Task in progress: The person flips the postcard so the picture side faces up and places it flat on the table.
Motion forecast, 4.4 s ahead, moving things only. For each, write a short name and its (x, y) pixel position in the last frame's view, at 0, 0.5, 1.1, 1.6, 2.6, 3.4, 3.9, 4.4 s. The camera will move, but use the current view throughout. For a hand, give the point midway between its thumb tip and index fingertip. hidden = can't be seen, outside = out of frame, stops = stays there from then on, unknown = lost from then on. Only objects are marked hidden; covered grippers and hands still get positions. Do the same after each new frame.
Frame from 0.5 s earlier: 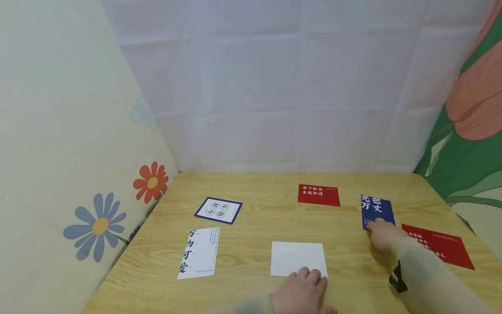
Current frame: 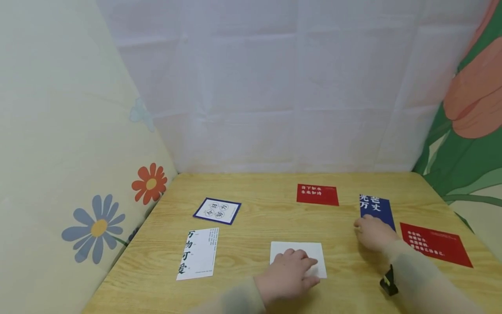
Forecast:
green postcard with white back: (298, 259) (298, 259) (298, 259) (298, 259) (298, 259) (297, 256) (295, 239) (293, 240)
left hand: (301, 268) (273, 242) (261, 241) (261, 246) (261, 249) (261, 242) (259, 226) (257, 245)
right hand: (338, 228) (324, 232) (307, 241) (302, 245) (301, 248) (298, 243) (299, 227) (298, 247)

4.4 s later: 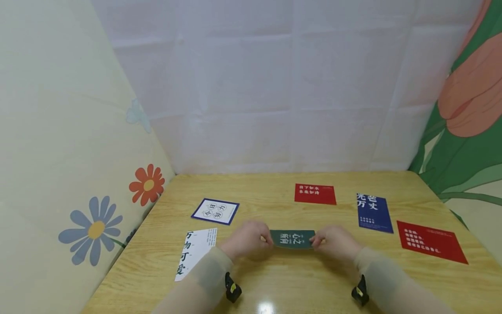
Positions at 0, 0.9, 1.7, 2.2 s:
green postcard with white back: (292, 239) (291, 245) stops
left hand: (256, 245) (256, 260) (276, 280) (266, 249)
right hand: (297, 246) (296, 257) (293, 242) (287, 245)

